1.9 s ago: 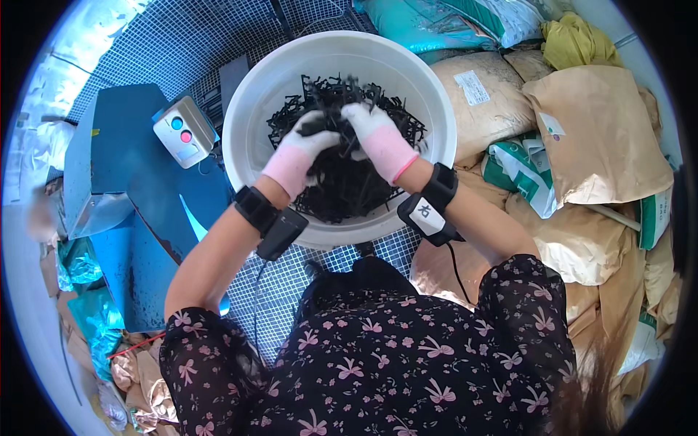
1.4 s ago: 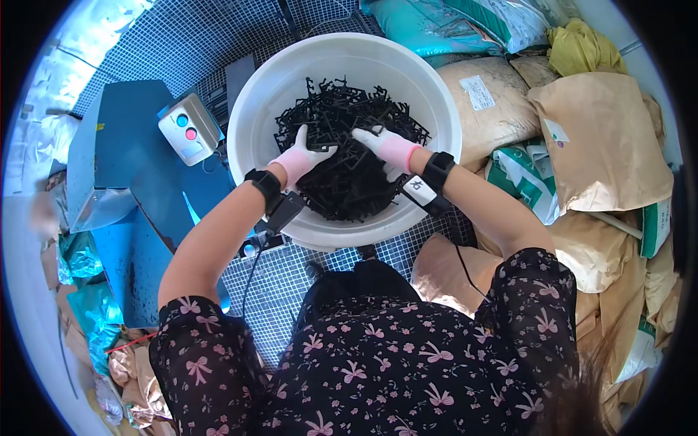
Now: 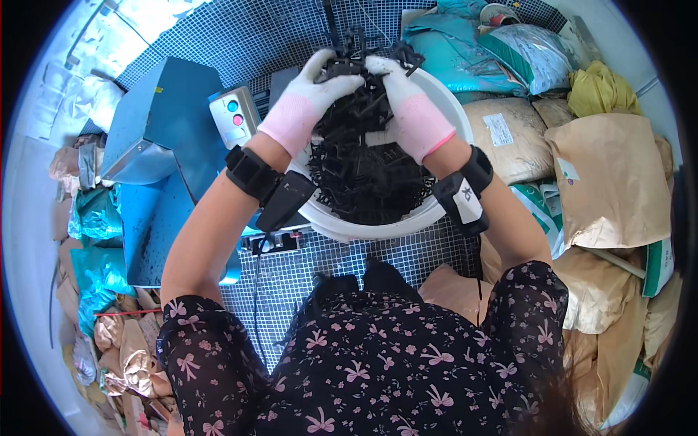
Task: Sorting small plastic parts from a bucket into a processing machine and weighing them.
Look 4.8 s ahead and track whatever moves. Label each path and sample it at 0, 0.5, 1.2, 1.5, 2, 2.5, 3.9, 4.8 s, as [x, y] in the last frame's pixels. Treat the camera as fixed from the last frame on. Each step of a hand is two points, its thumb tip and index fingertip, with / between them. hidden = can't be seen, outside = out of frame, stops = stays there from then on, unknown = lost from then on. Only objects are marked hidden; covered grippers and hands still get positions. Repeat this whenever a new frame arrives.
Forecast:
large bunch of black plastic parts: [356, 100] [350, 38] outside outside [138, 133] [188, 161] [206, 171] [208, 166]
left hand: [354, 82]/[348, 62] [350, 8]/outside unknown
right hand: [373, 59]/[359, 70] [358, 64]/outside unknown

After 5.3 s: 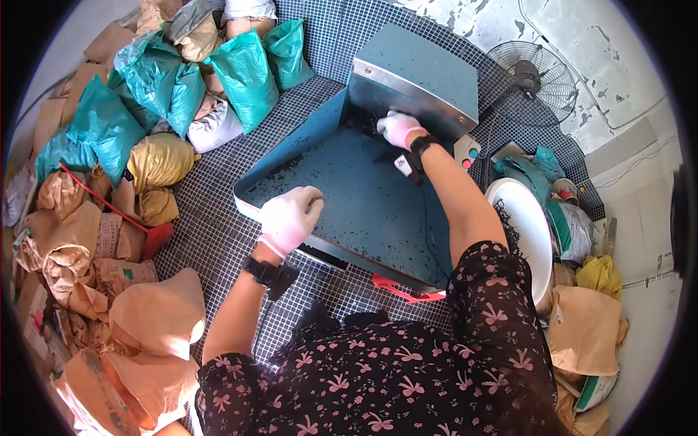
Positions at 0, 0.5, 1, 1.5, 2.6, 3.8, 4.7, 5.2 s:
white plastic bucket: [519, 240] [519, 240] [519, 240] [519, 240] [487, 243] [476, 325] [237, 424] [267, 423]
left hand: [318, 200]/[318, 196] [318, 203]/[316, 200] [320, 201]/[317, 199] [319, 199]/[314, 197] [479, 308]/[476, 299] [438, 352]/[427, 337] outside outside
right hand: [387, 131]/[381, 127] [386, 123]/[389, 117] [392, 161]/[390, 159] [391, 151]/[388, 142] [536, 257]/[541, 252] [526, 328]/[525, 325] [331, 307]/[325, 300] [339, 266]/[338, 254]

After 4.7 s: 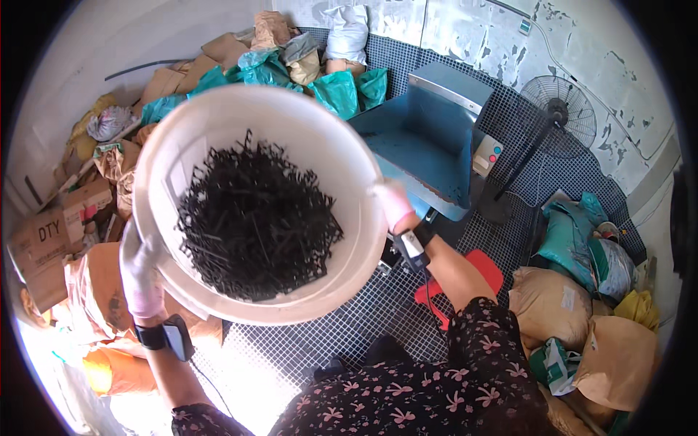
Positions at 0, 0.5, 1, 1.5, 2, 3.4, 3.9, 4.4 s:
white plastic bucket: [261, 205] [297, 219] [338, 200] [328, 182] [335, 181] [323, 185] [318, 182] [331, 179]
small clump of black plastic parts: hidden hidden hidden hidden [325, 126] [420, 218] [420, 218] hidden
left hand: [152, 243]/[152, 219] [213, 267]/[188, 232] [301, 218]/[269, 169] [294, 223]/[270, 166] [300, 239]/[271, 183] [286, 244]/[244, 184] [281, 245]/[233, 187] [304, 243]/[251, 185]
right hand: [367, 191]/[363, 189] [380, 171]/[380, 168] [389, 190]/[393, 189] [391, 190]/[398, 190] [322, 130]/[321, 101] [443, 195]/[440, 189] [443, 193]/[443, 180] [351, 189]/[336, 162]

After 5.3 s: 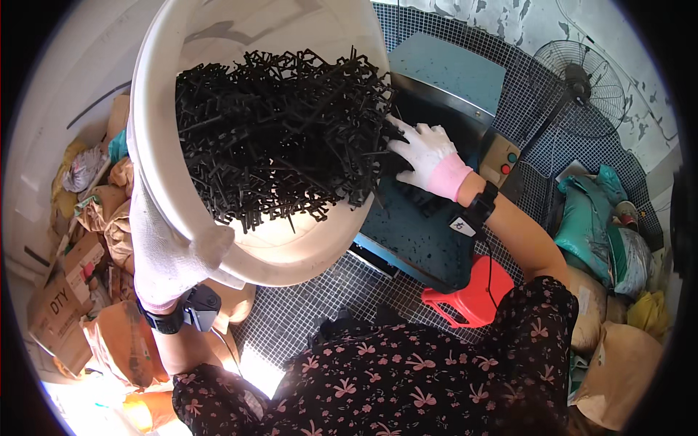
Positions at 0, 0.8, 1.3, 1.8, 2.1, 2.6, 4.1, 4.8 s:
handful of black plastic parts: [376, 142] [406, 187] hidden hidden hidden hidden hidden hidden
handful of black plastic parts: hidden hidden [362, 108] [398, 135] [351, 111] [410, 162] [414, 125] hidden
small clump of black plastic parts: hidden hidden hidden hidden hidden hidden [370, 109] [356, 145]
left hand: [216, 233]/[170, 153] [217, 254]/[165, 172] [220, 242]/[180, 160] [218, 234]/[181, 159] [222, 243]/[176, 157] [223, 222]/[179, 145] [227, 257]/[149, 172] [238, 260]/[163, 177]
right hand: [412, 172]/[399, 148] [387, 139]/[383, 97] [392, 139]/[373, 118] [411, 122]/[411, 101] [375, 133]/[362, 95] [442, 185]/[439, 158] [427, 146]/[421, 134] [368, 167]/[365, 147]

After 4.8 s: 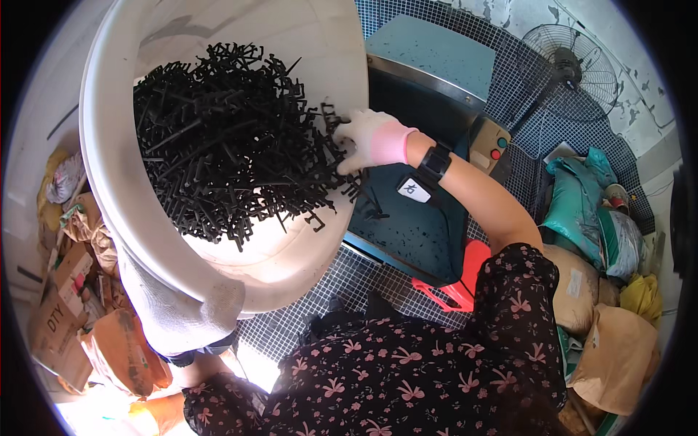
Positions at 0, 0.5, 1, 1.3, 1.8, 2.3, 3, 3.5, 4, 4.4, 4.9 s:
white plastic bucket: [224, 147] [222, 152] [229, 122] [227, 135] [220, 134] [233, 127] [237, 128] [234, 141] [221, 153] [218, 158] [228, 150]
small clump of black plastic parts: [336, 136] [371, 132] hidden hidden hidden hidden hidden hidden hidden hidden hidden
handful of black plastic parts: hidden hidden hidden hidden hidden hidden hidden [177, 159] [260, 116] [328, 104] [389, 147]
left hand: [219, 285]/[133, 201] [217, 278]/[147, 195] [219, 287]/[146, 203] [221, 284]/[154, 204] [228, 284]/[135, 200] [198, 283]/[124, 183] [196, 254]/[143, 176] [210, 270]/[156, 202] [202, 268]/[150, 198] [199, 264]/[148, 192] [200, 269]/[143, 184]
right hand: [350, 158]/[346, 137] [386, 142]/[383, 139] [395, 141]/[384, 133] [405, 135]/[405, 136] [393, 110]/[394, 108] [355, 99]/[360, 92] [362, 102]/[372, 95] [212, 193]/[194, 164] [291, 123]/[278, 111] [363, 108]/[351, 95] [426, 151]/[420, 141]

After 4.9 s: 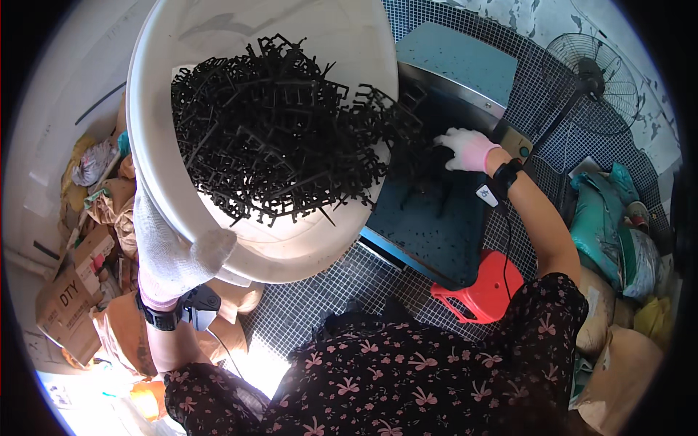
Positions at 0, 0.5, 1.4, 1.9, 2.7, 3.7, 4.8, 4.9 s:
handful of black plastic parts: [414, 147] [425, 149] [428, 167] [441, 112] hidden hidden hidden hidden
small clump of black plastic parts: hidden hidden hidden hidden hidden [298, 88] [398, 134] [400, 134]
left hand: [224, 235]/[179, 156] [219, 232]/[170, 145] [216, 227]/[164, 151] [213, 243]/[152, 157] [214, 246]/[155, 160] [228, 247]/[175, 162] [221, 230]/[180, 158] [222, 230]/[182, 159]
right hand: [450, 152]/[445, 143] [332, 174]/[312, 144] [433, 174]/[426, 141] [438, 140]/[428, 127] [412, 172]/[399, 162] [311, 98]/[302, 60] [418, 145]/[415, 124] [418, 143]/[414, 120]

